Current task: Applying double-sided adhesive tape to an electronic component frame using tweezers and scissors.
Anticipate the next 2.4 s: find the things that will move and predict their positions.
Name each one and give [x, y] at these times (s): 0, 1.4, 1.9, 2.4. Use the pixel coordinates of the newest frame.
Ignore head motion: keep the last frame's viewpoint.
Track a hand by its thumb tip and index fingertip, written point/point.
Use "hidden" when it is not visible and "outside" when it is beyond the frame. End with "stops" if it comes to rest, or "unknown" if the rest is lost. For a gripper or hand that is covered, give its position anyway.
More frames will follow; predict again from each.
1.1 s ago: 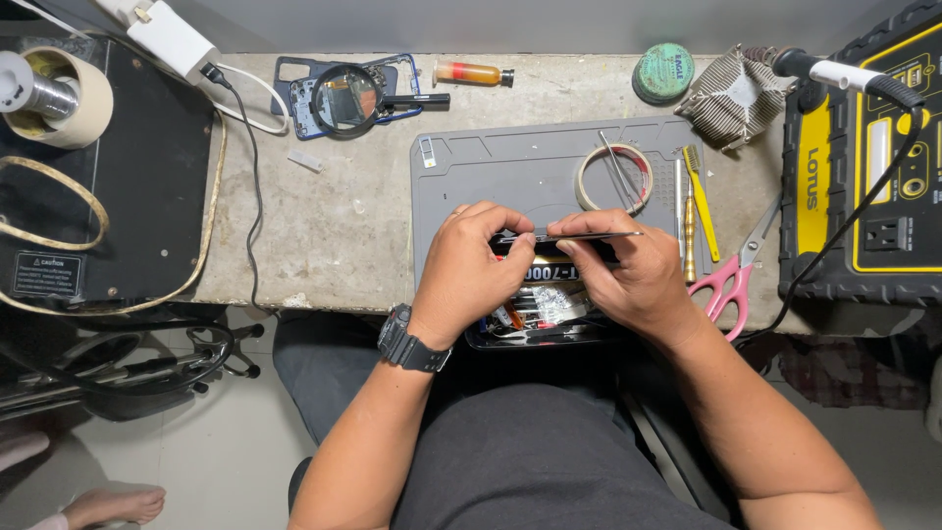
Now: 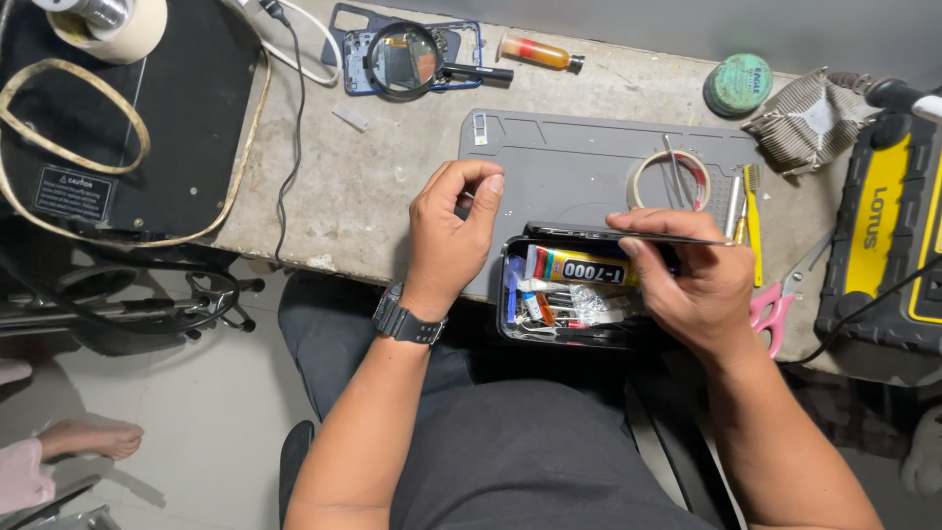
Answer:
thin black phone frame: [626, 236] [603, 236] stops
metal tweezers: [677, 172] [650, 165] [643, 167] [642, 167]
right hand: [623, 236]/[635, 228] [622, 178]/[633, 169] stops

